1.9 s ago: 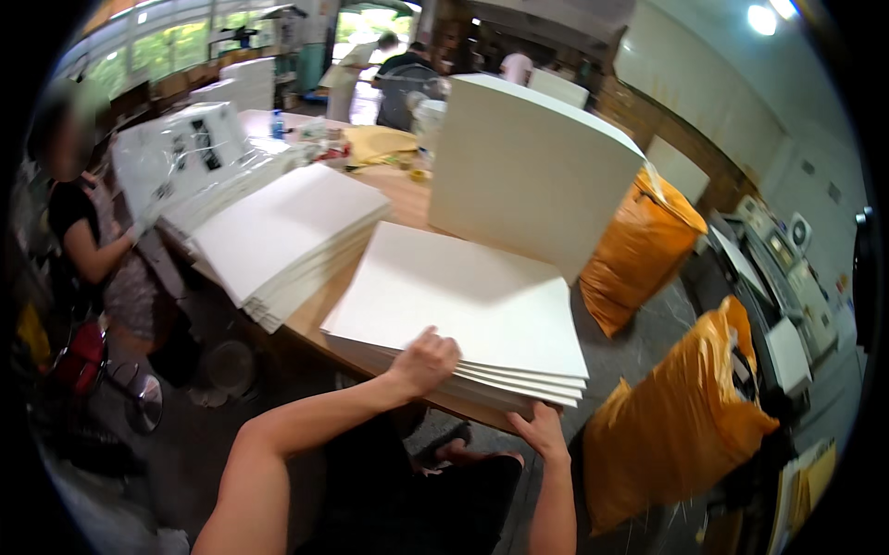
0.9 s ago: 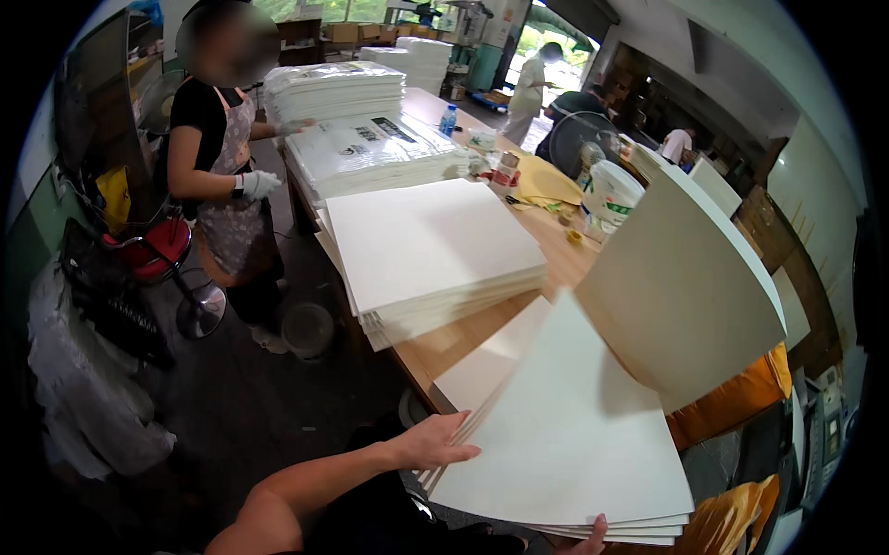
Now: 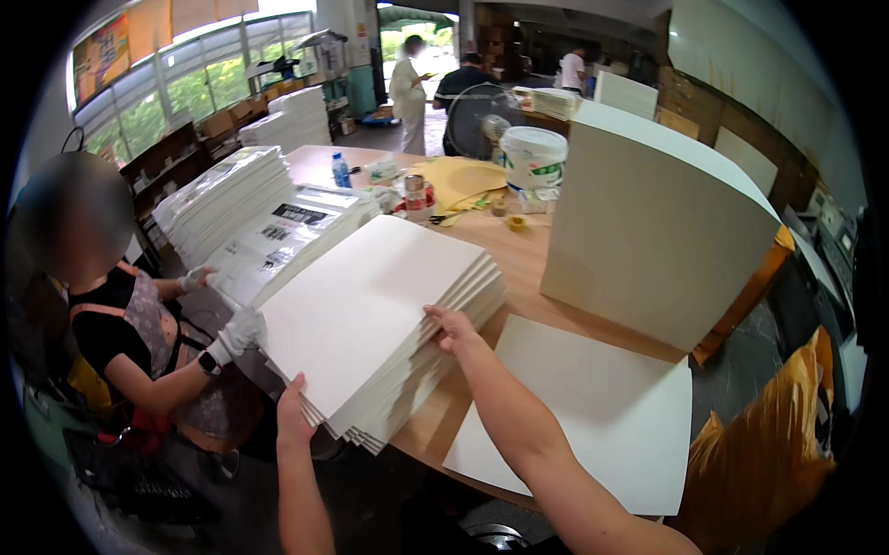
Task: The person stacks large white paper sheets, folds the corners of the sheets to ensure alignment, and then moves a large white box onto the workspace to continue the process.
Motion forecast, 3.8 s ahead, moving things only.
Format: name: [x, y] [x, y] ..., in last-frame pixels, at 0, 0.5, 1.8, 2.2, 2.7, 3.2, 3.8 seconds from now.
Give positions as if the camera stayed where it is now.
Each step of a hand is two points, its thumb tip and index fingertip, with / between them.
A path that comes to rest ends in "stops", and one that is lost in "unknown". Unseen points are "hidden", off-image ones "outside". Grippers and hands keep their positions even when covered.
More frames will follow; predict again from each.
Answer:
left hand: [300, 374]/[315, 365] [417, 432]/[415, 410] [621, 501]/[640, 472] [621, 475]/[647, 469] [621, 501]/[640, 480] stops
right hand: [423, 306]/[425, 307] [684, 474]/[682, 476] [694, 467]/[684, 484] stops

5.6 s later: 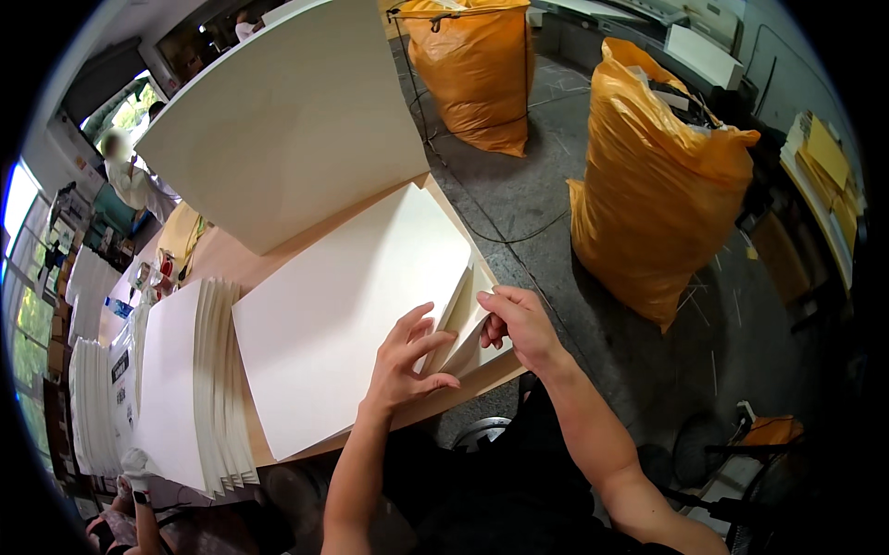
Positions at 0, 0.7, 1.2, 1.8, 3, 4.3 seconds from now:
left hand: [463, 381]/[451, 338] [445, 356]/[451, 338] [444, 355]/[447, 334] [443, 354]/[450, 336] [463, 359]/[463, 324] [463, 367]/[466, 334]
right hand: [482, 294]/[492, 319] [483, 294]/[493, 321] [479, 302]/[493, 329] [482, 305]/[496, 330] [506, 349]/[508, 338] [493, 303]/[501, 330]

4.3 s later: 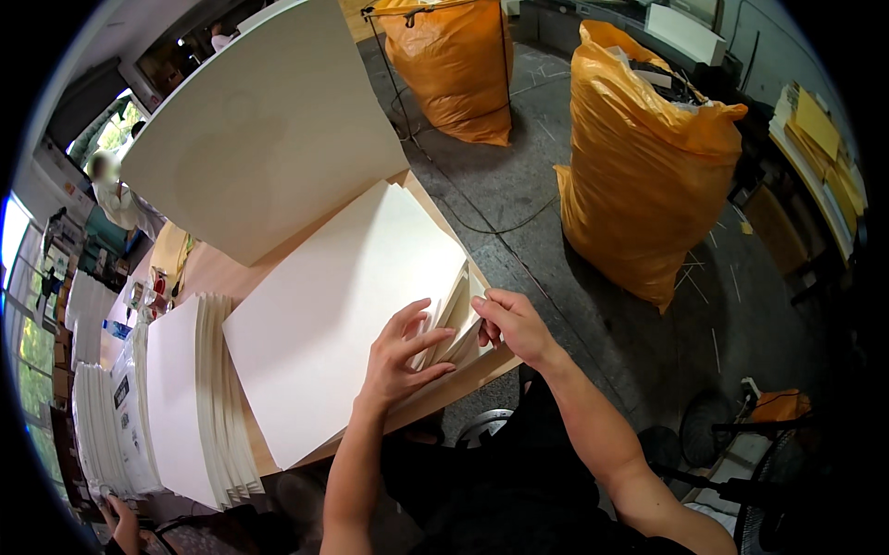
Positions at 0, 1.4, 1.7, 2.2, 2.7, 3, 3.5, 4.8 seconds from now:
bundle of large white paper sheets: [344, 316] [346, 316] [346, 318] [344, 318] [346, 315] [346, 317] [348, 317] [352, 342]
left hand: [452, 365]/[451, 332] [440, 356]/[457, 330] [438, 356]/[458, 330] [453, 365]/[457, 337] [435, 355]/[454, 338] [451, 364]/[457, 338] [460, 372]/[478, 339] [334, 455]/[347, 437]
right hand: [477, 298]/[487, 325] [490, 296]/[491, 329] [505, 292]/[498, 327] [480, 299]/[488, 326] [475, 308]/[487, 332] [479, 300]/[489, 327] [468, 378]/[453, 354] [488, 355]/[482, 324]

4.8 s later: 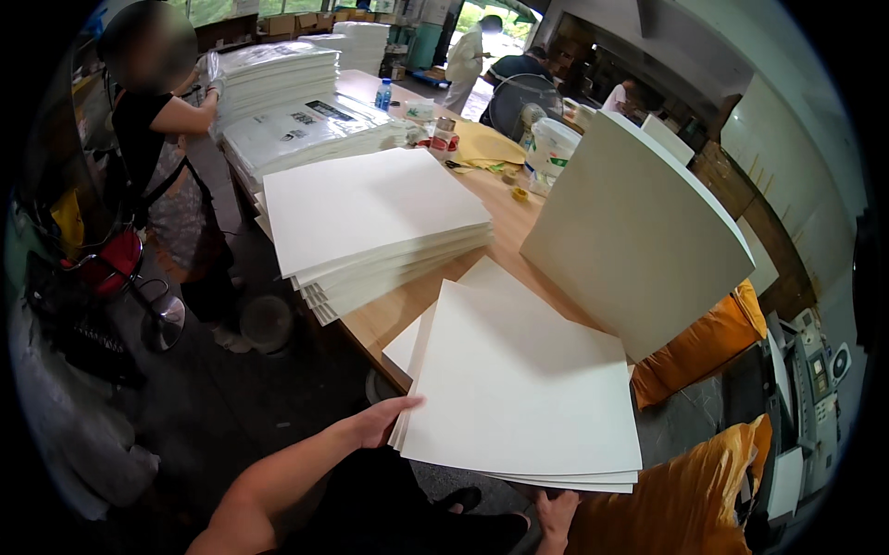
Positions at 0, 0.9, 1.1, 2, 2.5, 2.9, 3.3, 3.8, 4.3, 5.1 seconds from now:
bundle of large white paper sheets: [521, 386] [384, 176] [378, 192] [385, 204] stops
bundle of large white paper sheets: [407, 347] [407, 347] [407, 347] [407, 347] [407, 347] [543, 393] [546, 388] stops
left hand: [422, 405]/[431, 406] [302, 243]/[307, 227] [310, 231]/[318, 229] [353, 347]/[350, 332] [439, 367]/[444, 353] [543, 448]/[552, 450] [545, 449]/[557, 449] [539, 472]/[567, 448] [542, 451]/[564, 451] [543, 472]/[566, 457]
right hand: [537, 490]/[557, 475] [468, 224]/[469, 218] [443, 219]/[443, 218] [595, 508]/[591, 508] [571, 492]/[567, 497] [572, 490]/[573, 508] [600, 468]/[586, 485] [611, 461]/[599, 478] stops

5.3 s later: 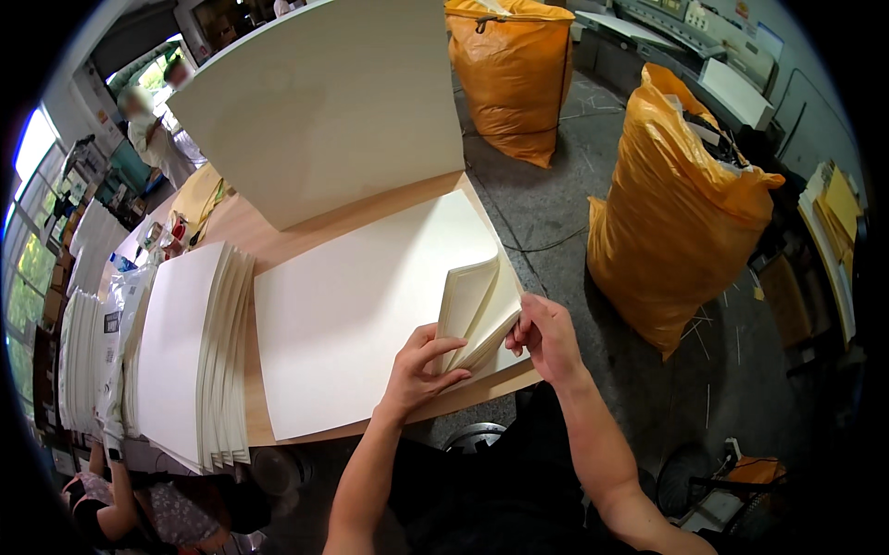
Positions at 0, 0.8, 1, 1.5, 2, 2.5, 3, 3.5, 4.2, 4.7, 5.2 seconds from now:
left hand: [469, 374]/[466, 340] [471, 375]/[472, 342] [480, 379]/[494, 344] [484, 355]/[484, 320] [471, 350]/[488, 332] [484, 367]/[482, 340] [477, 369]/[479, 337] [464, 354]/[480, 338] [468, 354]/[476, 333] [472, 361]/[478, 337] [475, 366]/[480, 340]
right hand: [522, 297]/[528, 327] [501, 365]/[503, 348] [495, 387]/[486, 368] [546, 339]/[555, 338] [530, 308]/[542, 332] [519, 303]/[520, 323] [516, 302]/[521, 328] [514, 306]/[521, 331] [511, 311]/[519, 336] [523, 308]/[528, 335] [536, 318]/[540, 333]

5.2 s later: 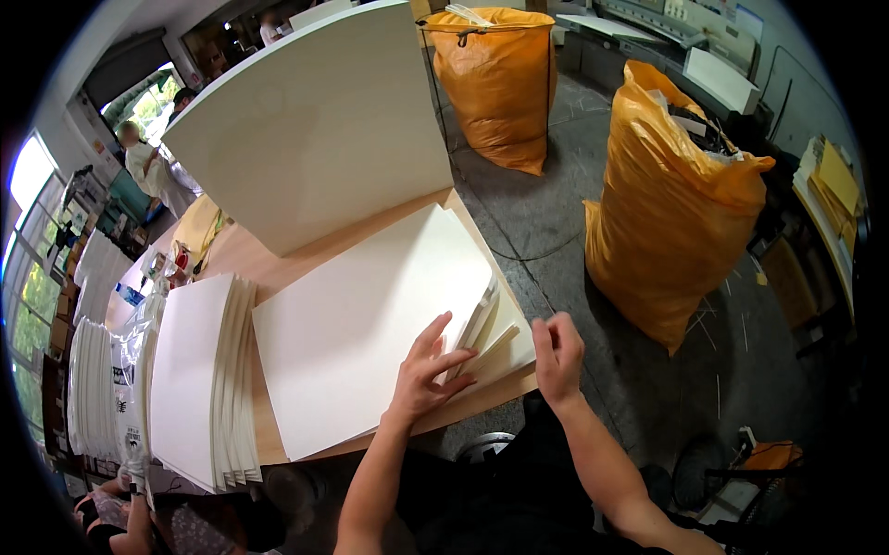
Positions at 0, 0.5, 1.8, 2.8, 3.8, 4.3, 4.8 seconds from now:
right hand: [529, 327]/[533, 341] [495, 392]/[490, 377] [508, 321]/[515, 343] [510, 323]/[516, 346] [512, 324]/[521, 347] [512, 329]/[518, 352] [517, 362]/[522, 358]

